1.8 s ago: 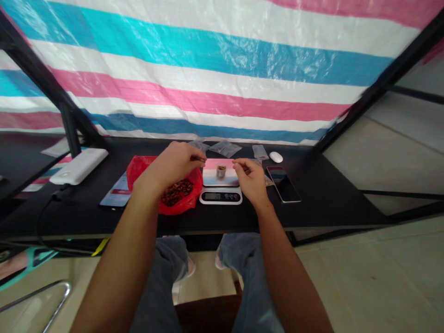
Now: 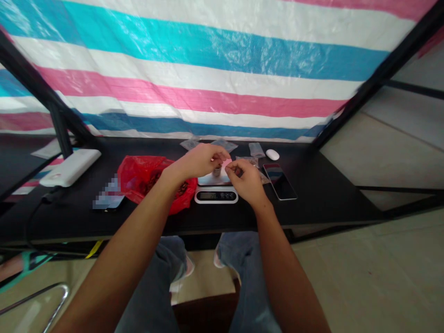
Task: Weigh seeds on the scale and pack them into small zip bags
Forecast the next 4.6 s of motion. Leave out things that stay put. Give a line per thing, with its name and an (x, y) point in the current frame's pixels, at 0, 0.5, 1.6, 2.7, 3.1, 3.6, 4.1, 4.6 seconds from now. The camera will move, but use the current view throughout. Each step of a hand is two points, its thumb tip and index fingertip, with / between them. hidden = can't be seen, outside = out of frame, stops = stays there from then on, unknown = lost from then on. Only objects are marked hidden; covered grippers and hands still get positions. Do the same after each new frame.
left hand: (220, 162)/(231, 163) (220, 162)/(230, 158) (192, 166)/(195, 167) (179, 190)/(183, 183) (175, 178)/(182, 179) (198, 163)/(206, 163) (221, 162)/(226, 163) (219, 165)/(226, 165)
right hand: (228, 169)/(227, 172) (222, 164)/(220, 166) (230, 157)/(223, 161) (231, 160)/(225, 164) (230, 161)/(224, 164) (235, 160)/(230, 164) (231, 160)/(226, 164) (223, 165)/(219, 164)

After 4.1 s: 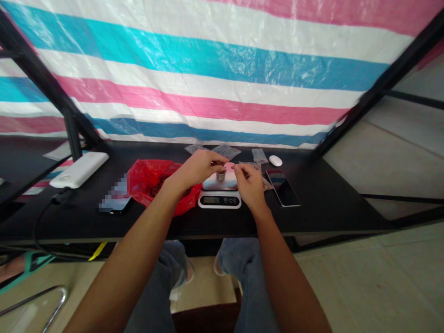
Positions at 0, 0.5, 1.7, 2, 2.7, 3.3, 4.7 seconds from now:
left hand: (225, 168)/(230, 168) (223, 170)/(229, 171) (222, 169)/(225, 168) (205, 180)/(209, 182) (198, 183)/(203, 185) (188, 187)/(196, 189) (182, 174)/(187, 178)
right hand: (235, 166)/(229, 169) (227, 171)/(223, 170) (226, 182)/(226, 186) (231, 167)/(230, 170) (226, 166)/(223, 169) (234, 167)/(231, 167) (221, 169)/(215, 171)

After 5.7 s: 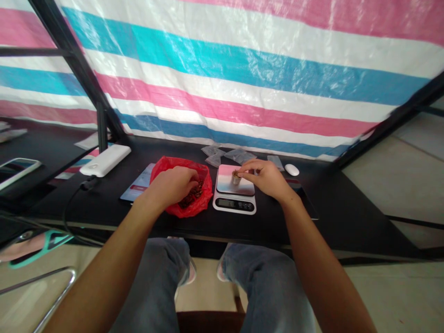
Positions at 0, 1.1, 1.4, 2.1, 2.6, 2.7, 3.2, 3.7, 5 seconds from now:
small clear cup: (236, 179) (236, 179) (236, 179) (236, 179) (236, 179) (236, 179) (236, 179) (237, 179) (226, 186)
small clear zip bag: (243, 156) (243, 156) (243, 156) (245, 158) (233, 162) (224, 180) (214, 186) (213, 188) (216, 190)
left hand: (196, 182)/(197, 184) (206, 172)/(209, 169) (205, 173)/(208, 170) (205, 174)/(208, 171) (241, 189)/(232, 146) (238, 195)/(233, 161) (224, 192)/(216, 175) (221, 192)/(217, 178) (223, 196)/(220, 191)
right hand: (238, 174)/(235, 174) (261, 157)/(257, 154) (253, 158)/(253, 160) (251, 158)/(251, 160) (241, 163)/(247, 178) (227, 181)/(236, 200) (246, 176)/(245, 171) (234, 180)/(237, 173) (226, 192)/(219, 185)

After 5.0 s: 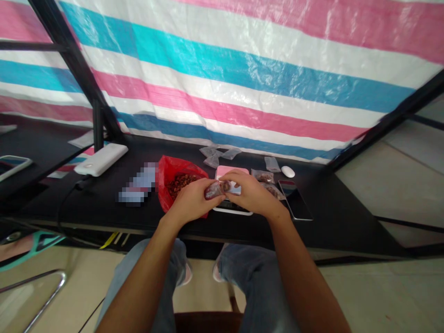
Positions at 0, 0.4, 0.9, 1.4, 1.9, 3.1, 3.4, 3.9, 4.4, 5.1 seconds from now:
red plastic bag of seeds: (180, 183) (180, 183) (180, 183) (180, 183) (180, 183) (187, 188) (181, 180) (182, 181) (175, 175) (182, 182)
small clear cup: (225, 187) (222, 179) (236, 173) (234, 181) hidden (231, 180) stops
small clear zip bag: (214, 191) (215, 187) (209, 183) (213, 183) (243, 185) (262, 194) stops
left hand: (222, 196)/(219, 192) (228, 194)/(227, 182) (222, 185)/(218, 173) (226, 186)/(215, 176) (210, 180)/(207, 177) (174, 160)/(174, 165) (168, 146)/(168, 150) (174, 157)/(176, 149) (180, 184)/(188, 180) (184, 183)/(188, 181)
right hand: (225, 193)/(217, 186) (217, 180)/(213, 176) (233, 180)/(232, 163) (234, 177)/(234, 167) (257, 182)/(255, 184) (207, 206)/(203, 206) (212, 199)/(210, 203) (179, 194)/(178, 185) (190, 189)/(187, 187) (195, 181)/(193, 183)

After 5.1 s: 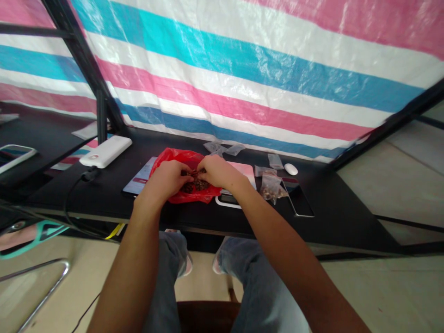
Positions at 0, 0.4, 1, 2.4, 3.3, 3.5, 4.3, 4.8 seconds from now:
left hand: (190, 177)/(193, 175) (192, 176)/(195, 175) (194, 177)/(196, 175) (197, 178)/(200, 176) (203, 176)/(205, 172) (205, 176)/(207, 171) (238, 171)/(238, 176) (238, 172)/(239, 176)
right hand: (200, 175)/(198, 177) (200, 175)/(198, 176) (225, 161)/(222, 164) (241, 169)/(235, 169) (239, 167)/(233, 169) (240, 162)/(234, 165) (259, 158)/(254, 162) (254, 163)/(249, 166)

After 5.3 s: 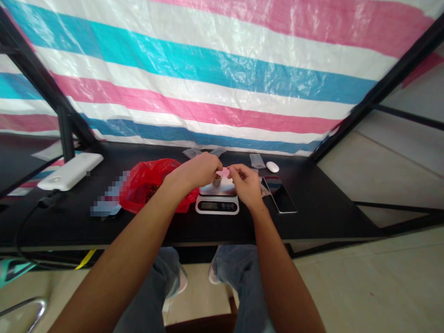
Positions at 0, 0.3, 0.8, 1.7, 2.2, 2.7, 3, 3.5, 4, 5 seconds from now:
left hand: (216, 175)/(217, 180) (217, 173)/(221, 177) (217, 175)/(226, 173) (219, 174)/(226, 168) (189, 180)/(192, 184) (171, 190)/(178, 190) (183, 190)/(189, 186) (180, 183)/(185, 185) (206, 169)/(211, 171) (217, 174)/(224, 175)
right hand: (229, 167)/(227, 172) (229, 168)/(227, 173) (228, 168)/(227, 173) (229, 170)/(225, 173) (230, 170)/(227, 174) (229, 171)/(226, 175) (233, 170)/(229, 172) (274, 162)/(268, 165) (266, 163)/(262, 166) (224, 175)/(219, 173)

